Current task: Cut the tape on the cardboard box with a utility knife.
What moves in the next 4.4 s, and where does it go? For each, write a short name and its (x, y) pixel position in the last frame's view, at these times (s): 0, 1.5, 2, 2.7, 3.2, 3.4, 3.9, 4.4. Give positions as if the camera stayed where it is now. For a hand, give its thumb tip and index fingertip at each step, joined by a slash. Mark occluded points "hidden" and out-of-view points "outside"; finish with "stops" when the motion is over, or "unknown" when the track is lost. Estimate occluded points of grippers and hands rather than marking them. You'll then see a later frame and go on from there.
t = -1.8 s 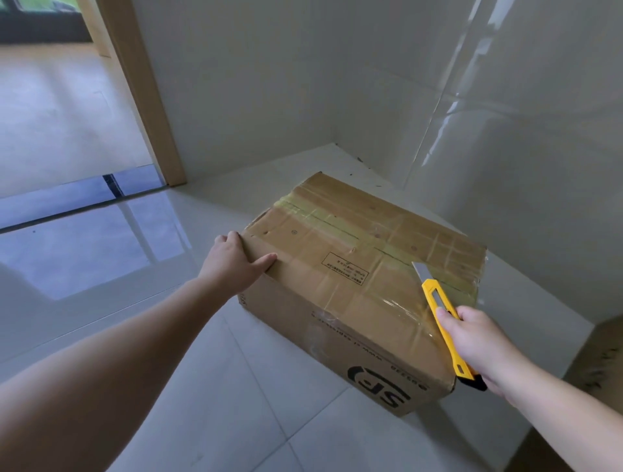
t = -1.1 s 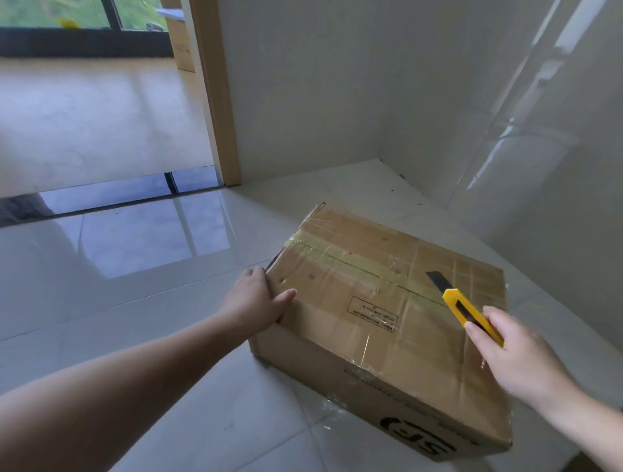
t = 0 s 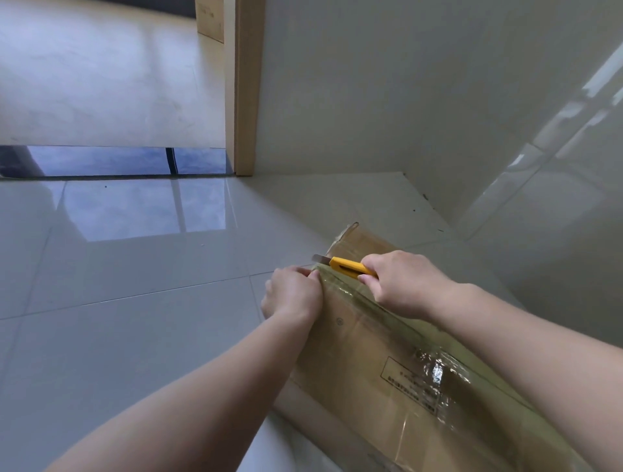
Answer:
yellow utility knife: (358, 269) (365, 281) (381, 289) (423, 317) (460, 340) (466, 344) (496, 368) (525, 386)
left hand: (312, 266)/(311, 271) (312, 266)/(314, 274) (313, 265)/(313, 274) (313, 266)/(313, 276) (312, 265)/(312, 275) (312, 266)/(312, 276) (313, 265)/(313, 276) (430, 357)/(418, 325)
right hand: (357, 272)/(370, 278) (368, 285)/(380, 290) (386, 295)/(396, 299) (427, 323)/(438, 329) (465, 346)/(477, 352) (472, 350)/(483, 354) (504, 374)/(520, 382) (531, 394)/(542, 399)

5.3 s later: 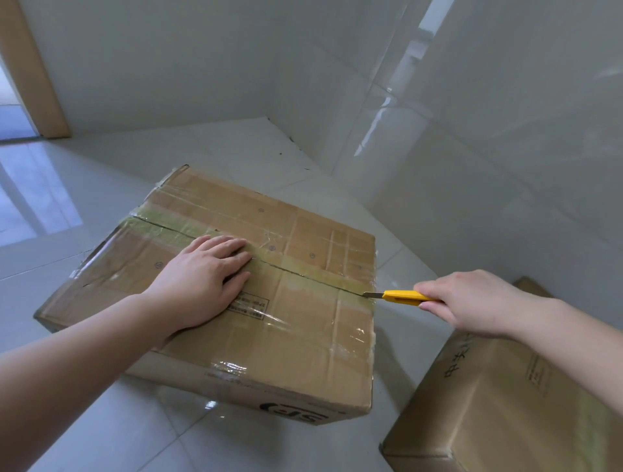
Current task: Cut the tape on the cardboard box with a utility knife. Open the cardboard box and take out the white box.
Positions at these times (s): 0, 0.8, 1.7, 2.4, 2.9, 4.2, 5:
yellow utility knife: (409, 297) (396, 273) (421, 258) (398, 296) (436, 315) (442, 325) (442, 325)
cardboard box with SF logo: (238, 292) (239, 293) (239, 293) (239, 293) (239, 293) (269, 278) (263, 297)
left hand: (247, 272)/(248, 259) (276, 261)/(275, 257) (361, 284)/(359, 281) (364, 262)/(364, 260) (362, 262)/(361, 258) (293, 245)/(282, 247) (295, 248)/(272, 266)
right hand: (415, 299)/(421, 297) (394, 260)/(402, 290) (435, 260)/(426, 252) (398, 309)/(408, 308) (424, 317)/(435, 323) (381, 173)/(390, 160) (310, 215)/(316, 223)

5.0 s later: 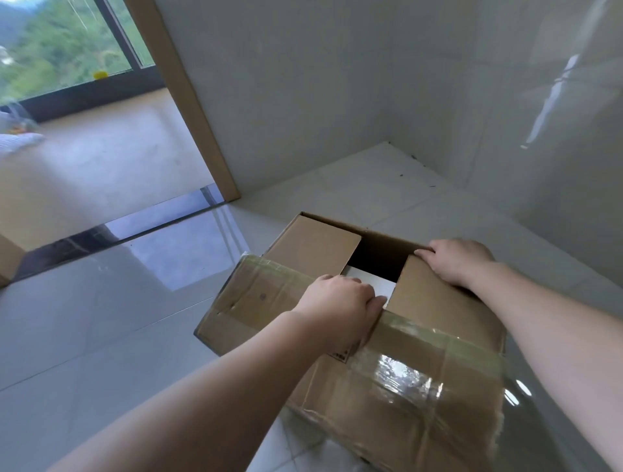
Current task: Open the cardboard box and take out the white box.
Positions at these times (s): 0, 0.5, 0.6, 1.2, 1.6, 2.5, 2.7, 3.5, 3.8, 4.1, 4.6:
cardboard box with SF logo: (365, 336) (409, 341) (400, 331) (384, 327) (385, 331) (342, 378) (350, 387) (335, 428) (321, 449) (332, 419) (337, 347)
left hand: (382, 290)/(361, 308) (335, 259)/(311, 259) (306, 278)/(293, 261) (284, 309)/(277, 291) (286, 309)/(288, 308) outside/(321, 447) outside/(344, 445) outside outside (324, 371)/(311, 345) (291, 259)/(284, 212)
right hand: (417, 246)/(429, 253) (524, 291)/(533, 296) (544, 314)/(546, 307) (516, 335)/(526, 324) (472, 299)/(484, 268) outside outside/(393, 432) outside (349, 413)/(366, 398) (341, 361)/(349, 321) (326, 244)/(329, 202)

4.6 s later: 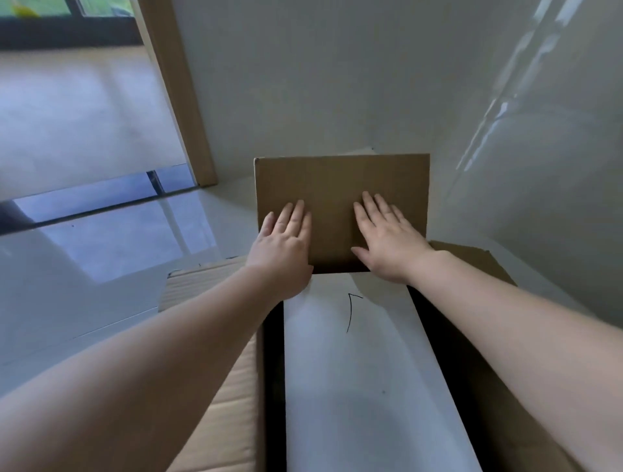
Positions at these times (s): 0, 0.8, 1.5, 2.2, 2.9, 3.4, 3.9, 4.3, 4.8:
cardboard box with SF logo: (350, 355) (371, 313) stops
white box: (368, 375) (367, 375) (371, 376) (449, 187) outside (319, 121) (307, 172) (306, 172) (295, 166)
left hand: (312, 258)/(307, 204) (305, 327)/(284, 322) (321, 347)/(291, 365) (353, 92)/(313, 155) outside (302, 79)/(289, 91) (296, 139)/(285, 147) (292, 135)/(281, 138) (306, 118)/(299, 119)
right hand: (352, 244)/(356, 199) (399, 313)/(420, 305) (422, 342)/(431, 371) (601, 127)/outside outside (343, 108)/(339, 133) (324, 164)/(319, 181) (318, 164)/(318, 187) (349, 127)/(357, 146)

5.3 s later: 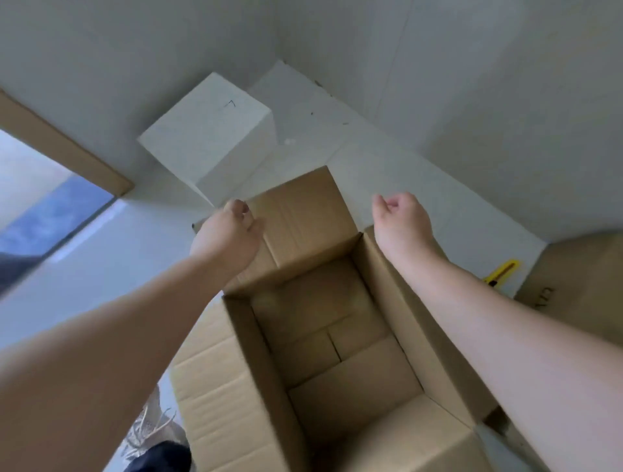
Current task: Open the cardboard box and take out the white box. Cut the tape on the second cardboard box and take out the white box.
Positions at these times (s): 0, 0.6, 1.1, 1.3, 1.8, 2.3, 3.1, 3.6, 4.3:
cardboard box with SF logo: (336, 355) (336, 355) (329, 335) (312, 350) outside outside outside outside hidden
left hand: (258, 213)/(245, 204) (262, 357)/(231, 341) (256, 407)/(253, 401) (230, 426)/(230, 412) outside outside outside (212, 350)/(207, 323) (604, 361)/(613, 344)
right hand: (381, 191)/(387, 198) (384, 288)/(397, 276) (389, 311)/(404, 298) (368, 322)/(377, 314) (173, 402)/(178, 417) outside outside (338, 307)/(363, 297) outside

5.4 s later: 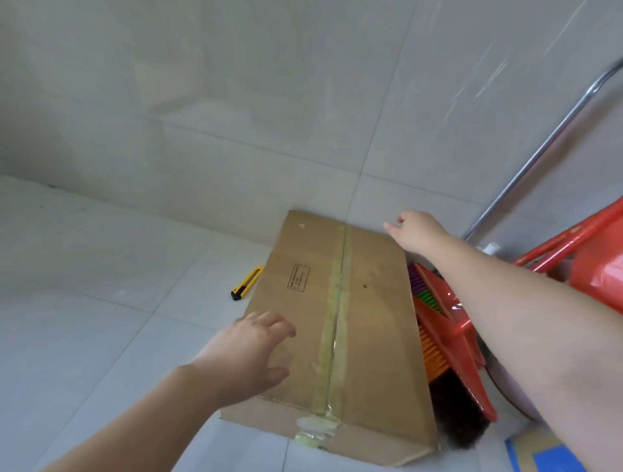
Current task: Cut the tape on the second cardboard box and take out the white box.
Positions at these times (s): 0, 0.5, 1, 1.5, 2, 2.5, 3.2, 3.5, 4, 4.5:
yellow utility knife: (247, 283) (247, 283) (247, 283) (247, 283) (247, 283) (247, 283) (247, 283) (215, 270) (213, 285) (179, 259)
large taped cardboard box: (336, 331) (335, 318) (309, 331) (223, 359) (64, 428) outside stops
left hand: (294, 363)/(303, 325) (282, 400)/(291, 359) (225, 414)/(241, 378) (46, 444)/(84, 403) (55, 392)/(41, 369) (108, 372)/(101, 340) (168, 300)/(159, 279) (168, 301)/(158, 281) (168, 300)/(159, 281) (140, 248)/(178, 252)
right hand: (387, 222)/(402, 222) (367, 239)/(383, 239) (354, 246)/(371, 245) (306, 271)/(328, 267) (199, 340)/(233, 311) (189, 328)/(208, 336) (197, 283)/(207, 268) (191, 285)/(203, 278) (217, 295)/(215, 296) (175, 276)/(175, 276)

